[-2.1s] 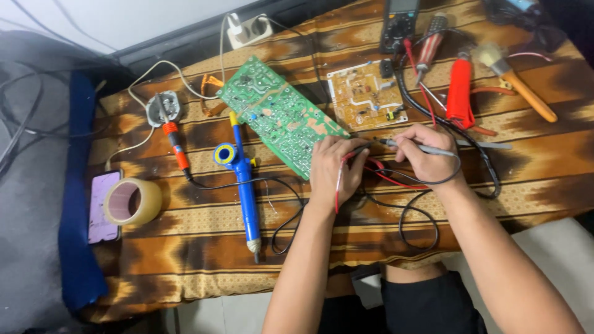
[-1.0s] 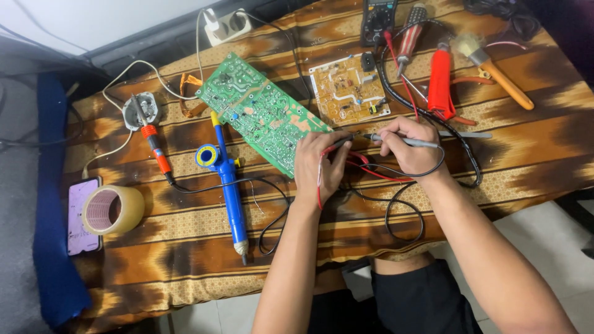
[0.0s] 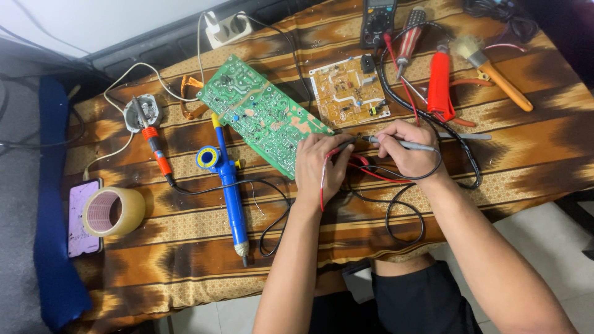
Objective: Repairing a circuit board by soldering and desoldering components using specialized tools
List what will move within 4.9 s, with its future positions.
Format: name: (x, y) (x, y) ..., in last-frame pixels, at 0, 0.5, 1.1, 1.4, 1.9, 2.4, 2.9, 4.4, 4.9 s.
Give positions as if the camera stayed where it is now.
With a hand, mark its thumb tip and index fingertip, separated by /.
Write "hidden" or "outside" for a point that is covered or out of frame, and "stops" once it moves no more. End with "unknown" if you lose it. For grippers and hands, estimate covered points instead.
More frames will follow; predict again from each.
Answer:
gray multimeter probe with black lead: (402, 144) (403, 144) (401, 143) (401, 143) (401, 143) (401, 142) (416, 141) (414, 126) (414, 126)
gray multimeter probe with red lead: (341, 147) (340, 146) (340, 146) (341, 146) (340, 147) (341, 146) (345, 153) (392, 176) (392, 176)
red utility knife: (439, 81) (439, 81) (439, 81) (439, 81) (439, 81) (439, 81) (439, 81) (443, 77) (422, 81)
left hand: (352, 148)/(351, 138) (352, 149)/(350, 139) (352, 149)/(350, 139) (352, 149)/(350, 139) (353, 149)/(351, 139) (352, 148)/(351, 139) (355, 150)/(354, 142) (330, 108)/(328, 105) (324, 110)/(323, 102)
right hand: (381, 136)/(374, 142) (380, 136)/(375, 142) (379, 136)/(374, 140) (378, 135)/(373, 141) (379, 137)/(374, 142) (380, 136)/(374, 140) (388, 127)/(387, 124) (428, 92)/(441, 73) (421, 98)/(419, 84)

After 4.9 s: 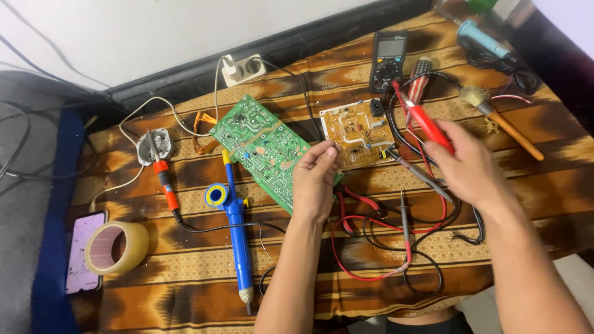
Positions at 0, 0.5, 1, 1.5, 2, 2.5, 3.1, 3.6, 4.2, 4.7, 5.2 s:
red utility knife: (430, 128) (363, 137) (364, 142) (358, 159) (351, 162) (351, 159) (355, 153) (400, 119) (348, 158) (350, 153) (370, 155)
tiny black electronic component: (335, 145) (343, 148) (346, 150) (325, 145) (326, 147) (323, 145) (324, 139) (329, 148) (327, 145) (329, 141) (340, 151)
left hand: (334, 152)/(333, 144) (344, 150)/(339, 143) (347, 153)/(345, 150) (321, 146)/(322, 144) (323, 148)/(323, 144) (320, 146)/(322, 145) (325, 141)/(327, 141) (327, 152)/(328, 152) (325, 147)/(325, 146) (329, 144)/(330, 145) (338, 152)/(341, 154)
right hand: (429, 144)/(427, 129) (346, 149)/(351, 134) (351, 148)/(358, 136) (349, 160)/(336, 133) (345, 163)/(328, 142) (344, 160)/(330, 141) (347, 157)/(337, 134) (397, 121)/(393, 105) (342, 159)/(333, 141) (347, 157)/(339, 138) (351, 154)/(349, 127)

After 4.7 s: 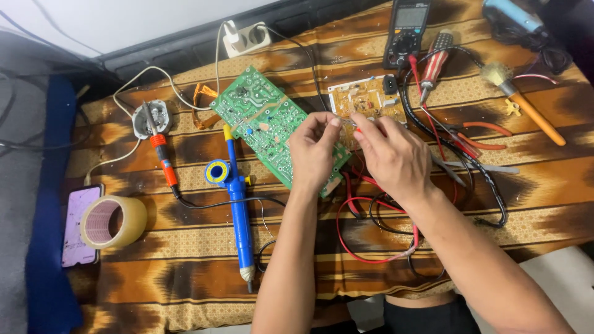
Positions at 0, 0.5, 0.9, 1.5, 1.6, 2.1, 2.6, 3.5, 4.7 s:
red utility knife: (362, 132) (385, 134) (386, 137) (391, 130) (379, 133) (361, 136) (397, 116) (417, 103) (480, 132)
tiny black electronic component: (340, 119) (350, 130) (358, 133) (351, 127) (341, 122) (340, 122) (334, 123) (335, 123) hidden
left hand: (339, 122)/(341, 123) (348, 131)/(351, 134) (354, 134)/(358, 139) (348, 130)/(348, 126) (340, 125)/(342, 122) (338, 125)/(337, 123) (332, 125)/(333, 123) (334, 126)/(336, 125) (301, 119)/(306, 117)
right hand: (359, 136)/(351, 116) (363, 133)/(364, 103) (364, 134)/(363, 114) (375, 129)/(381, 107) (371, 132)/(367, 113) (357, 134)/(349, 119) (391, 109)/(387, 97) (414, 100)/(412, 87) (363, 186)/(357, 184)

